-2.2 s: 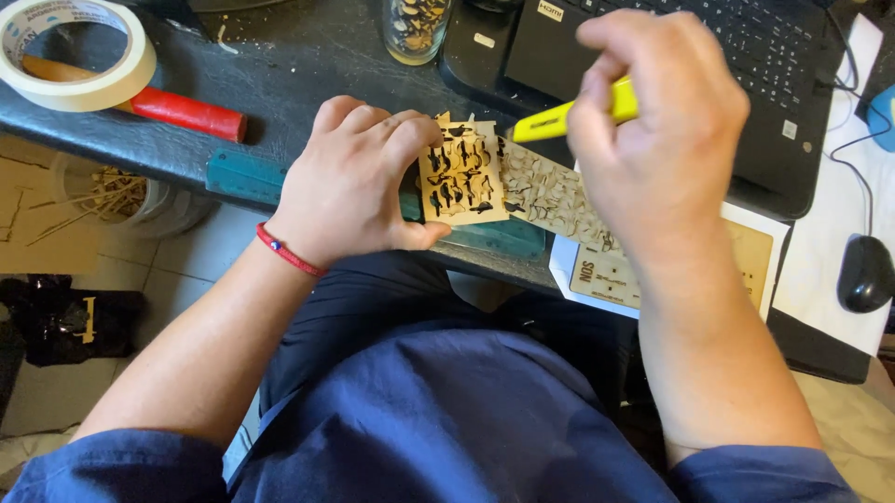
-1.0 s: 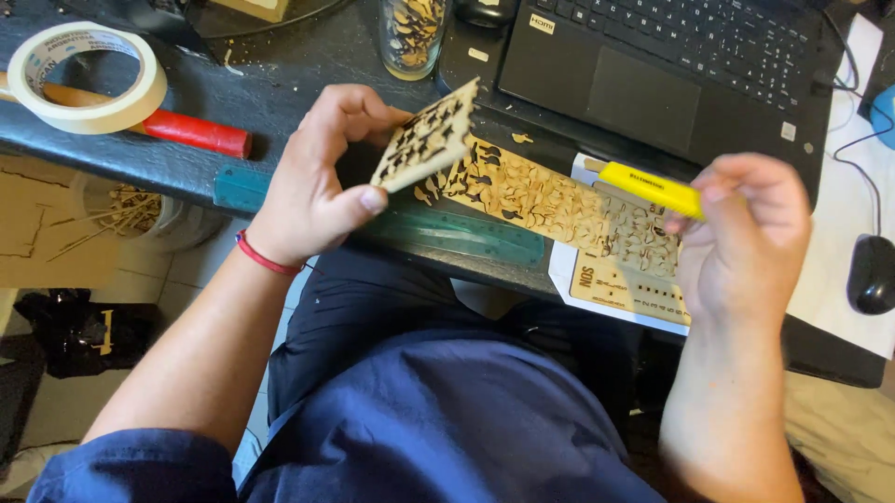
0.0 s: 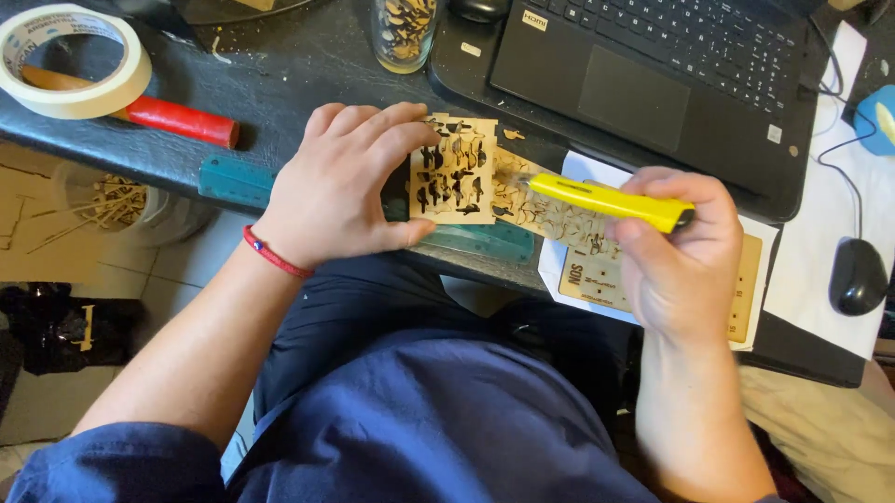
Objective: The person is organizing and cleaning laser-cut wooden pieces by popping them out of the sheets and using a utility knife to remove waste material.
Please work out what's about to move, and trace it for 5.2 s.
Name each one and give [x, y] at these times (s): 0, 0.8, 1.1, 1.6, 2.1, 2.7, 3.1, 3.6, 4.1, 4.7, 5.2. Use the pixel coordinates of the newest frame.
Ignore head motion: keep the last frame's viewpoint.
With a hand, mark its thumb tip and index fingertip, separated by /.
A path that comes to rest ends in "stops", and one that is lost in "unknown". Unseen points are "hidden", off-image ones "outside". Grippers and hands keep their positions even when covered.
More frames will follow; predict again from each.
yellow utility knife: [608, 200] [543, 125] [540, 153] [501, 150] [545, 142] [503, 208] [489, 208] [486, 210] [545, 191] [525, 195] [526, 188]
left hand: [441, 230]/[433, 139] [433, 234]/[433, 159] [436, 234]/[439, 144] [438, 238]/[433, 132] [441, 238]/[429, 132] [443, 238]/[434, 134] [442, 237]/[432, 135] [442, 239]/[433, 135] [442, 238]/[432, 137] stops
right hand: [621, 227]/[655, 193] [536, 117]/[555, 104] [547, 127]/[573, 134] [510, 122]/[521, 131] [561, 108]/[577, 124] [500, 202]/[520, 188] [485, 229]/[499, 200] [484, 231]/[498, 208] [543, 171]/[559, 176] [530, 174]/[540, 180] [535, 165]/[545, 175]

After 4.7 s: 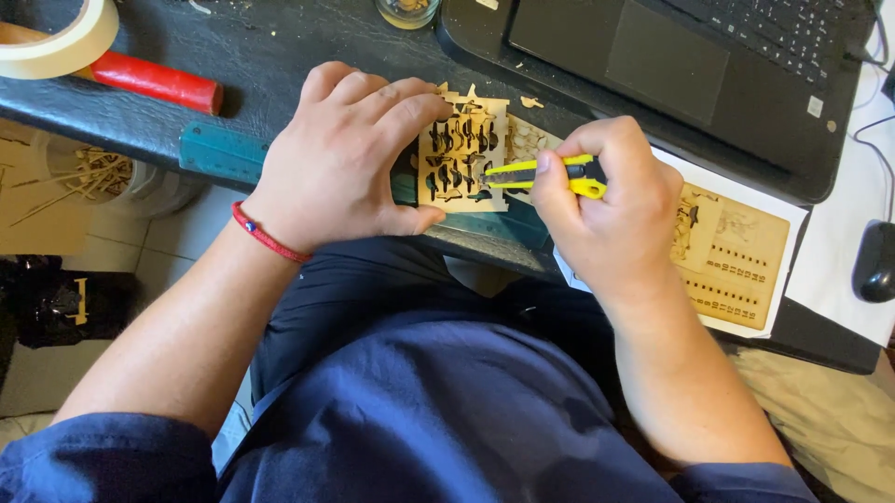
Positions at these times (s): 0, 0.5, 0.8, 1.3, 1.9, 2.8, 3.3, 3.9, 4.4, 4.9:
yellow utility knife: [548, 173] [550, 166] [587, 174] [571, 253] [542, 211] [521, 217] [517, 218] [512, 218] [526, 224] [509, 229]
right hand: [554, 150]/[567, 157] [561, 139]/[573, 151] [621, 226]/[608, 179] [588, 292]/[587, 258] [534, 238]/[539, 178] [529, 244]/[514, 177] [527, 247]/[513, 176] [526, 256]/[512, 181] [534, 256]/[526, 188] [523, 264]/[509, 192]

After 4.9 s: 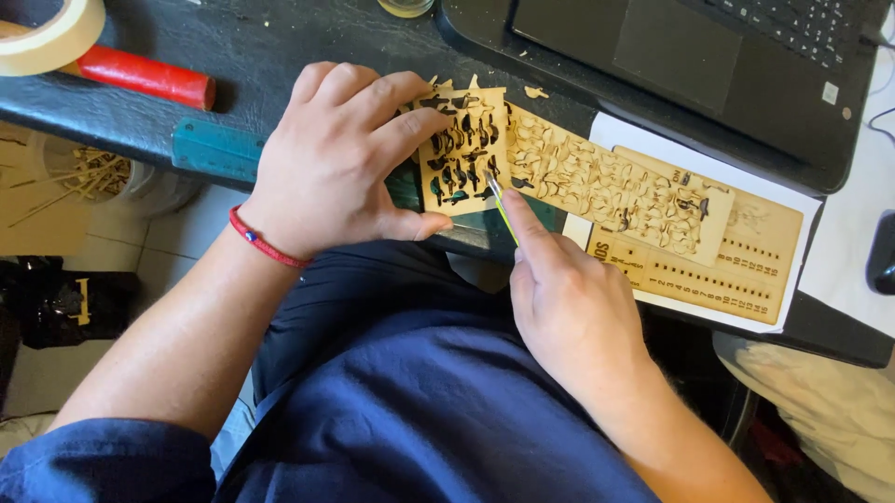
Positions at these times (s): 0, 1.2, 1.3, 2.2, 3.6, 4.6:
yellow utility knife: [510, 228] [552, 212] [610, 200] [583, 151] [555, 154] [570, 144]
small square laser-cut wooden sheet: [463, 152] [464, 144] [467, 138] [494, 194] [465, 197] [462, 198]
left hand: [457, 235]/[443, 118] [455, 228]/[439, 110] [453, 224]/[435, 103] [466, 274]/[490, 131] [440, 262]/[466, 129] [438, 261]/[465, 129]
right hand: [524, 264]/[510, 190] [563, 242]/[554, 175] [607, 230]/[621, 163] [538, 186]/[545, 147] [581, 169]/[538, 136] [585, 134]/[532, 123]

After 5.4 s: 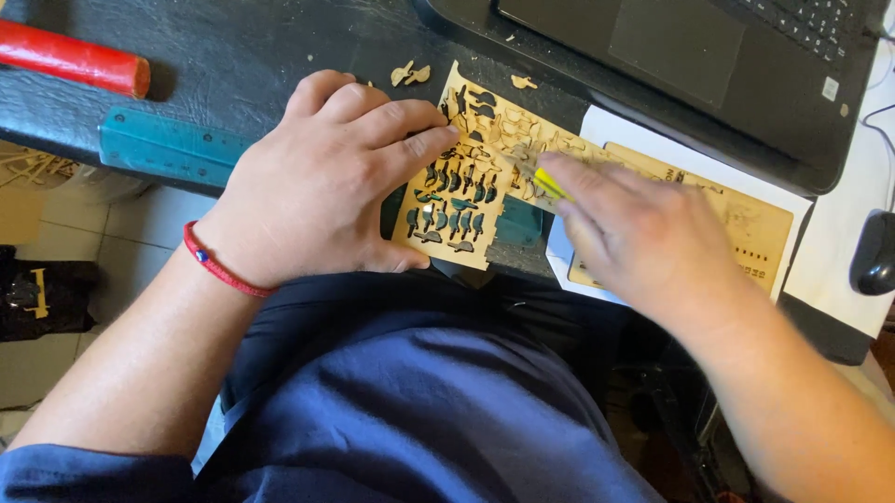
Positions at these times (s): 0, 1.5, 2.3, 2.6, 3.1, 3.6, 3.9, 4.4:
yellow utility knife: [558, 189] [574, 231] [573, 231] [576, 230] [573, 228] [599, 236] [586, 243] [580, 242]
left hand: [426, 277]/[454, 132] [446, 277]/[454, 128] [443, 282]/[456, 127] [444, 281]/[456, 125] [444, 283]/[455, 129] [443, 282]/[459, 127] [447, 278]/[460, 127] [435, 280]/[459, 129]
right hand: [558, 210]/[538, 159] [528, 202]/[530, 171] [529, 202]/[528, 172] [529, 202]/[527, 172] [524, 202]/[529, 172] [554, 209]/[552, 181] [536, 209]/[525, 187] [532, 206]/[521, 187]

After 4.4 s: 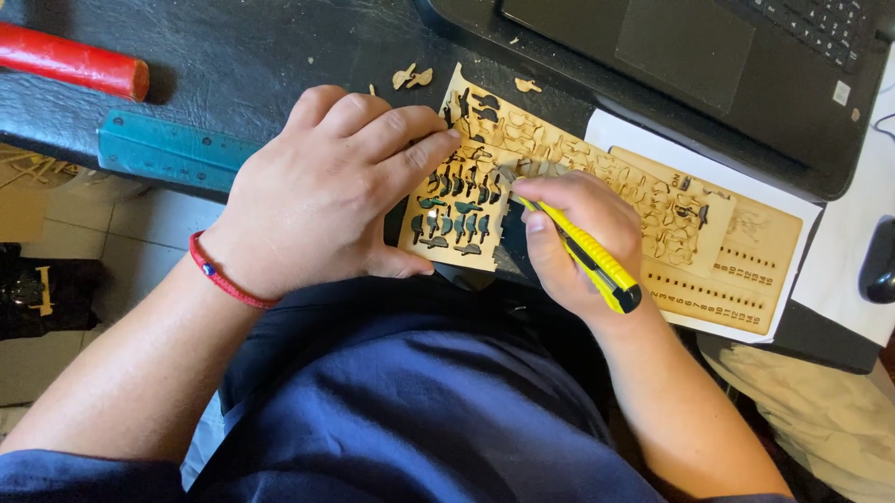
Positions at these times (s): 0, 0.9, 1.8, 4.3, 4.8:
yellow utility knife: [579, 249] [587, 236] [643, 227] hidden hidden
small square laser-cut wooden sheet: [457, 207] [455, 207] [471, 202] outside outside
left hand: [432, 285]/[456, 133] [426, 282]/[456, 133] [452, 280]/[465, 116] outside outside
right hand: [530, 212]/[519, 192] [544, 207]/[532, 185] [604, 216]/[595, 185] unknown

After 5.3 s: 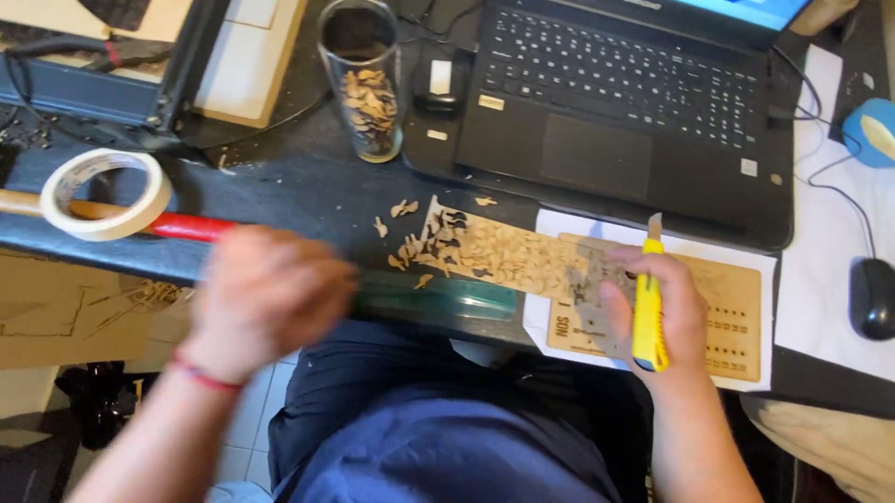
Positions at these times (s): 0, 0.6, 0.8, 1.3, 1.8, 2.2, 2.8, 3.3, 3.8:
yellow utility knife: [650, 300] [616, 305] [614, 305] [682, 320] [656, 321] [649, 326] [707, 299] [766, 311] [787, 327]
long laser-cut wooden strip: [538, 263] [547, 258] [545, 257] [573, 263] [524, 252] [510, 251] [529, 246] [588, 249] [605, 265]
bunch of small wooden cutouts: [406, 243] [403, 212] hidden hidden hidden hidden hidden hidden hidden
left hand: [348, 279]/[349, 274] [507, 264]/[495, 257] [458, 231]/[458, 222] [466, 232]/[485, 207] [412, 215]/[421, 198] [402, 208]/[421, 195] [415, 204]/[422, 201] [414, 245]/[429, 198] [426, 232]/[433, 205]
right hand: [605, 285]/[632, 268] [579, 296]/[599, 278] [580, 295]/[599, 278] [651, 304]/[672, 293] [624, 305]/[650, 292] [626, 313]/[637, 302] [659, 272]/[700, 262] [719, 289]/[765, 281] [737, 313]/[779, 303]

